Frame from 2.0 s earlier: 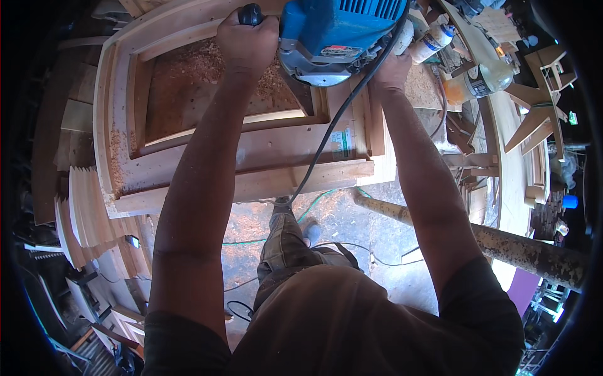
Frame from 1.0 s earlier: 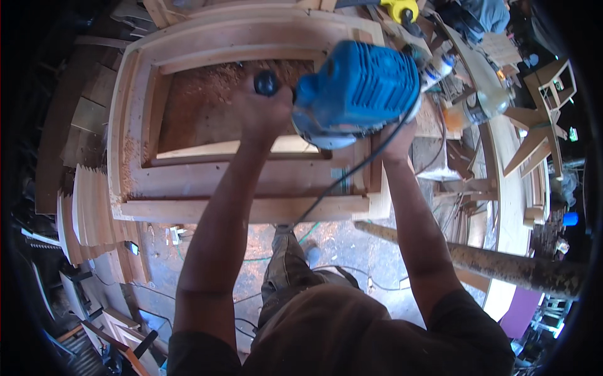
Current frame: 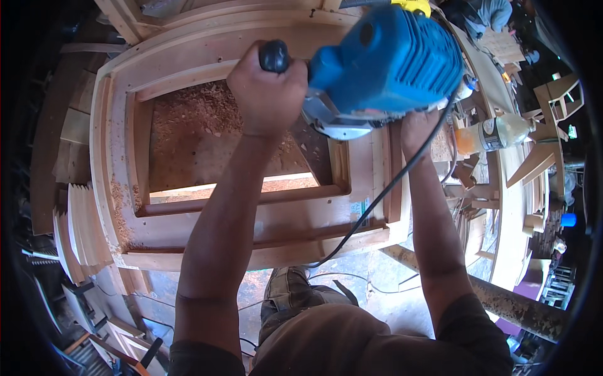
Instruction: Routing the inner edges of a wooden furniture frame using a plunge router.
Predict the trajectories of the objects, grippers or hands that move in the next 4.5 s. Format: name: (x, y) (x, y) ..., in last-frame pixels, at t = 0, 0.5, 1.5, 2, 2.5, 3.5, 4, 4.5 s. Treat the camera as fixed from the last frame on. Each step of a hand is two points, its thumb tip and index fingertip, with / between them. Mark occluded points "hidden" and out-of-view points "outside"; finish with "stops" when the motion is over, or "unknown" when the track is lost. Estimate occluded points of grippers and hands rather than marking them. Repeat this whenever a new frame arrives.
blue plunge router: (372, 73) (355, 46) (345, 42) (358, 59) (374, 106) (382, 134) (389, 154) (391, 148)
left hand: (292, 63)/(286, 63) (288, 21)/(285, 27) (278, 6)/(273, 4) (293, 29)/(289, 38) (307, 78)/(300, 83) (317, 118)/(305, 117) (325, 150)/(316, 151) (319, 142)/(312, 141)
right hand: (417, 90)/(416, 79) (405, 49)/(401, 50) (401, 34)/(398, 40) (407, 68)/(403, 76) (418, 115)/(411, 115) (419, 136)/(415, 134) (420, 156)/(418, 155) (420, 151)/(418, 144)

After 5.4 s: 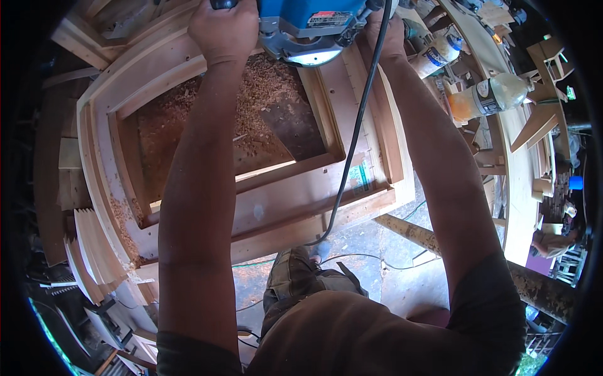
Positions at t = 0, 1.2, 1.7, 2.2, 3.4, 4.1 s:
blue plunge router: (311, 17) (351, 84) (371, 125) (376, 137) (306, 14) (304, 20)
left hand: outside/(237, 10) (268, 87)/(261, 95) (289, 138)/(280, 139) (294, 151)/(283, 146) outside/(237, 6) (232, 10)/(232, 22)
right hand: (366, 3)/(361, 11) (391, 78)/(390, 80) (402, 122)/(401, 113) (405, 134)/(407, 118) (362, 0)/(358, 6) (361, 6)/(360, 14)

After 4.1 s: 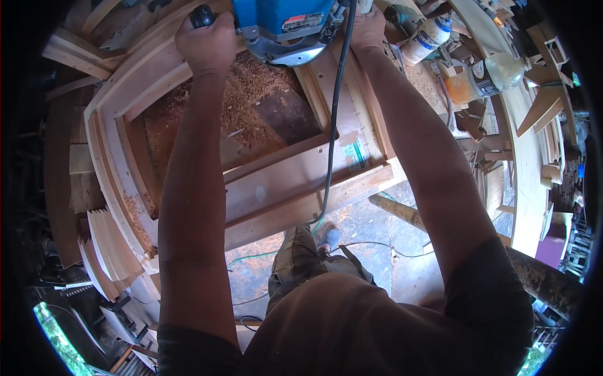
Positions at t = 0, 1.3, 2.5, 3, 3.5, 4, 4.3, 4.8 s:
blue plunge router: (290, 17) (341, 90) (378, 131) (359, 132) (328, 126) (245, 156) (220, 170) (227, 177)
left hand: (220, 16)/(221, 26) (265, 80)/(262, 84) (336, 65)/(329, 65) (323, 66)/(320, 67) (282, 61)/(278, 63) (201, 94)/(200, 98) (184, 102)/(184, 106) (191, 108)/(193, 108)
right hand: outside/(346, 5) (391, 97)/(392, 96) (388, 188)/(379, 187) (385, 180)/(386, 177) (362, 170)/(365, 168) (278, 206)/(292, 203) (264, 258)/(265, 247) (256, 246)/(269, 240)

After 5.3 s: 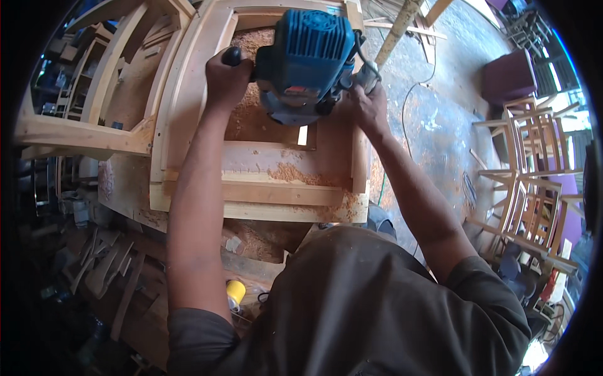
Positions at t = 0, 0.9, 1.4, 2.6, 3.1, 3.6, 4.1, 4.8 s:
blue plunge router: (303, 68) (330, 116) (334, 120) (347, 127) (352, 130) (355, 133) (356, 134) (348, 132)
left hand: (247, 63)/(245, 66) (272, 92)/(267, 95) (278, 89)/(273, 94) (289, 94)/(282, 97) (293, 97)/(289, 98) (296, 98)/(292, 98) (297, 101)/(290, 102) (291, 96)/(286, 98)
right hand: (353, 84)/(349, 86) (369, 149)/(366, 146) (372, 154)/(368, 151) (380, 165)/(377, 158) (385, 165)/(383, 154) (386, 167)/(386, 156) (384, 172)/(383, 160) (379, 172)/(374, 162)

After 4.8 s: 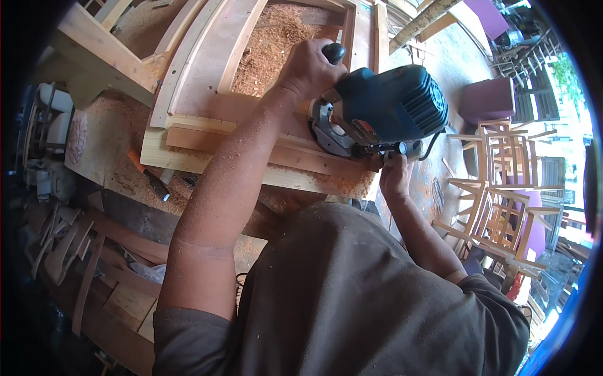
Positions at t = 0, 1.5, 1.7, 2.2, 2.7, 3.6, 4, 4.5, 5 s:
blue plunge router: (379, 111) (369, 107) (366, 103) (364, 65) (365, 25) outside outside outside outside
left hand: (338, 65)/(332, 65) (325, 62)/(322, 63) (323, 58)/(319, 58) (323, 28)/(318, 31) outside/(322, 1) outside outside outside outside
right hand: (394, 155)/(390, 144) (392, 147)/(388, 135) (387, 143)/(385, 133) (386, 104)/(383, 104) (388, 56)/(386, 65) (388, 16)/(379, 20) (387, 11)/(379, 16) (385, 14)/(377, 17) (385, 20)/(378, 22)

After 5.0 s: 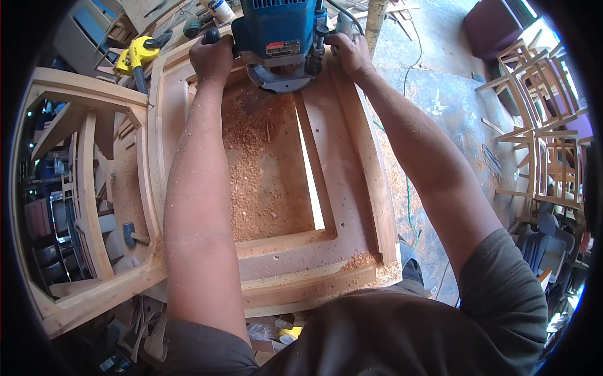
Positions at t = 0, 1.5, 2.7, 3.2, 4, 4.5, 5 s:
blue plunge router: (281, 38) (319, 121) (351, 201) (338, 176) (288, 47) (280, 37) (281, 32)
left hand: (226, 37)/(227, 46) (244, 134)/(244, 140) (270, 224)/(267, 231) (257, 189)/(255, 197) (228, 46)/(229, 50) (221, 32)/(220, 34) (230, 25)/(227, 32)
right hand: (332, 40)/(327, 46) (370, 132)/(369, 129) (403, 193)/(394, 185) (393, 171)/(383, 161) (337, 49)/(332, 46) (329, 26)/(325, 27) (331, 26)/(325, 32)

